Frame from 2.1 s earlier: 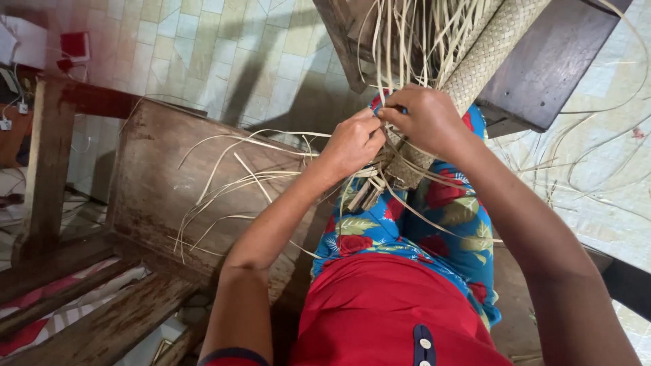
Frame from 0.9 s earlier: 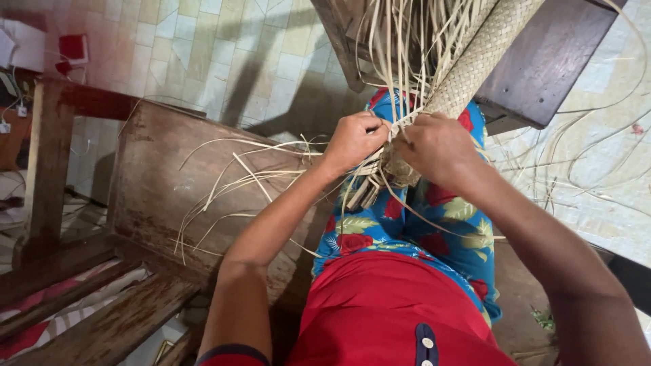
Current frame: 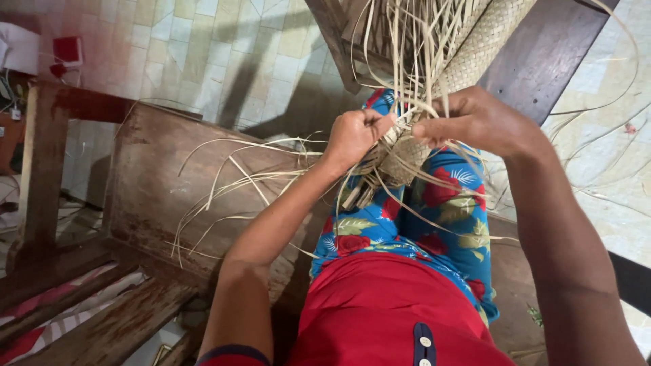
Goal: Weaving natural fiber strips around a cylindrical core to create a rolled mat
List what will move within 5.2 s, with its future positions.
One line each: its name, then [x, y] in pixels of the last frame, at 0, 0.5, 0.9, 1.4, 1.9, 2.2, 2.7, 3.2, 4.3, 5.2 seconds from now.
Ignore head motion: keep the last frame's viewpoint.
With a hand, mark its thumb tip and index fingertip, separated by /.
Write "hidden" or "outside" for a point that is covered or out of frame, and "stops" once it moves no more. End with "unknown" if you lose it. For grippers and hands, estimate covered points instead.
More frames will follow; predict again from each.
rolled woven fiber mat with loose strips: [458, 79] [466, 71] [467, 72] [464, 77] [472, 65] [463, 78] [461, 78] [474, 60] [473, 59] [469, 69]
left hand: [392, 119]/[388, 127] [398, 129]/[396, 127] [390, 120]/[393, 125] [400, 121]/[396, 128] [399, 118]/[401, 121] [408, 121]/[399, 126] [408, 118]/[398, 123] [401, 110]/[405, 115] [410, 110]/[394, 111] [424, 98]/[421, 97]
right hand: [415, 133]/[421, 138] [416, 95]/[418, 119] [407, 103]/[408, 112] [415, 116]/[440, 127] [406, 95]/[446, 101] [418, 130]/[451, 136] [430, 107]/[440, 123] [423, 87]/[434, 98] [430, 86]/[461, 100] [410, 150]/[430, 101]

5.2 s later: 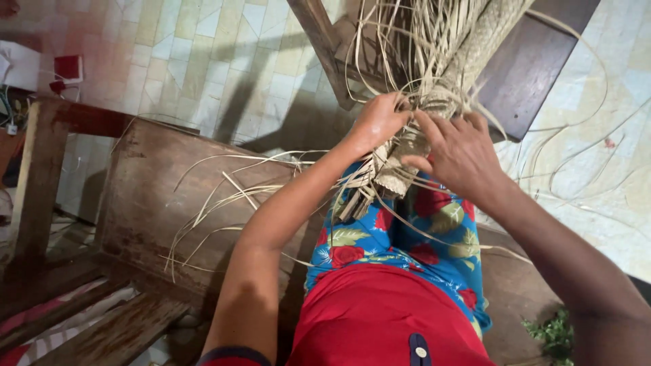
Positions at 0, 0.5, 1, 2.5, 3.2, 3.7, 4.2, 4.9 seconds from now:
rolled woven fiber mat with loose strips: [453, 83] [458, 77] [448, 88] [443, 82] [430, 96] [446, 85] [448, 82] [453, 83]
right hand: [400, 159]/[418, 113] [449, 206]/[464, 196] [482, 213]/[486, 233] [408, 119]/[405, 113] [408, 159]/[393, 143] [407, 120]/[404, 111] [406, 111]/[403, 103] [411, 116]/[408, 105]

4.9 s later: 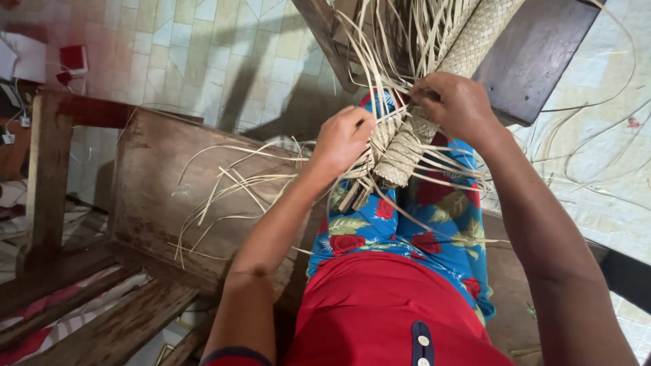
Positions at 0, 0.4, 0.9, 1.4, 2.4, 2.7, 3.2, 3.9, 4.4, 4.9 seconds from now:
rolled woven fiber mat with loose strips: [461, 64] [456, 66] [445, 80] [446, 79] [440, 89] [443, 85] [431, 101] [448, 80] [455, 65] [451, 74]
left hand: [376, 127]/[378, 128] [365, 126]/[369, 123] [374, 124]/[378, 124] [372, 130]/[374, 133] [381, 127]/[383, 127] [380, 126]/[384, 127] [379, 129]/[383, 124] [388, 121]/[383, 127] [386, 118]/[385, 118] [395, 120]/[392, 123]
right hand: [416, 101]/[413, 89] [415, 98]/[414, 88] [387, 118]/[386, 110] [378, 111]/[379, 113] [384, 148]/[388, 146] [394, 123]/[406, 125] [394, 71]/[396, 76] [395, 125]/[414, 128] [394, 91]/[400, 104] [405, 118]/[425, 121]

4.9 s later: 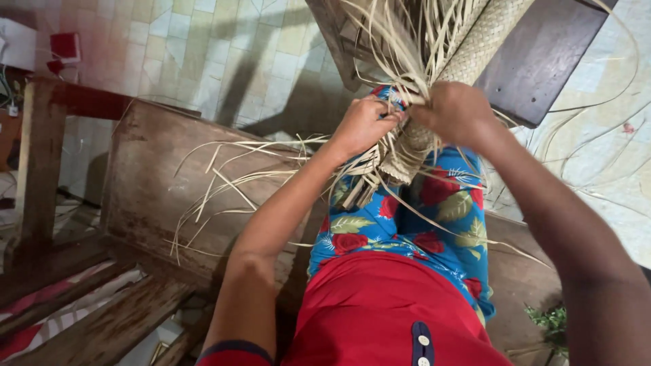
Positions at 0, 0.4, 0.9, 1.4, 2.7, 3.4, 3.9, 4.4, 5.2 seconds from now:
rolled woven fiber mat with loose strips: [460, 73] [465, 64] [461, 75] [466, 57] [456, 75] [459, 71] [453, 72] [462, 65] [482, 39]
left hand: [401, 118]/[397, 121] [406, 108]/[401, 110] [405, 111]/[400, 118] [403, 111]/[396, 119] [416, 102]/[393, 112] [416, 109]/[421, 93] [406, 100]/[420, 96] [425, 102]/[422, 86] unknown
right hand: [412, 117]/[432, 120] [411, 99]/[435, 103] [408, 127]/[424, 121] [419, 90]/[437, 88] [442, 95]/[452, 81] [446, 87]/[458, 104] [432, 75]/[440, 77] [454, 109]/[475, 80] [500, 197]/[486, 217]

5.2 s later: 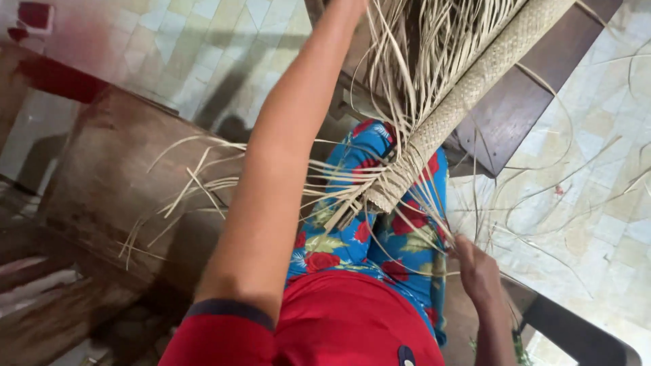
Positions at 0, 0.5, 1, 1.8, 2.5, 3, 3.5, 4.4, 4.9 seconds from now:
rolled woven fiber mat with loose strips: [460, 100] [450, 103] [444, 110] [450, 102] [455, 100] [452, 102] [449, 93] [446, 116] [445, 115]
right hand: [462, 237]/[447, 254] [475, 245]/[496, 235] [447, 152]/[446, 147] [398, 139]/[406, 134] [401, 132]/[407, 130] [402, 133]/[401, 132] [414, 112]/[411, 107] [407, 140]/[410, 136] [406, 142]/[410, 135]

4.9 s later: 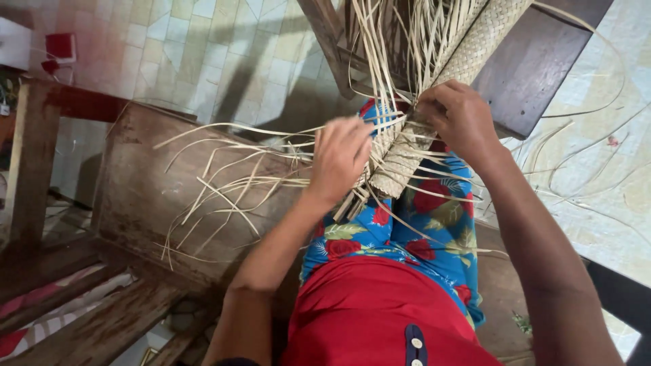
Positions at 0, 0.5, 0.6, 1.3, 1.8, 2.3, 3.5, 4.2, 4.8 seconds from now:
rolled woven fiber mat with loose strips: [458, 73] [465, 61] [449, 84] [450, 71] [453, 96] [451, 99] [447, 103] [445, 107] [448, 98]
left hand: [373, 143]/[375, 130] [373, 130]/[373, 130] [375, 132]/[375, 132] [372, 129]/[376, 136] [394, 154]/[394, 156] [379, 152]/[381, 152] [393, 162]/[391, 157] [387, 153]/[393, 155] [388, 148]/[390, 142]
right hand: [419, 110]/[422, 102] [406, 99]/[408, 97] [420, 69]/[419, 66] [424, 84]/[419, 87] [418, 139]/[423, 134] [415, 131]/[418, 128] [391, 138]/[391, 135] [397, 169]/[408, 168] [402, 139]/[407, 133]

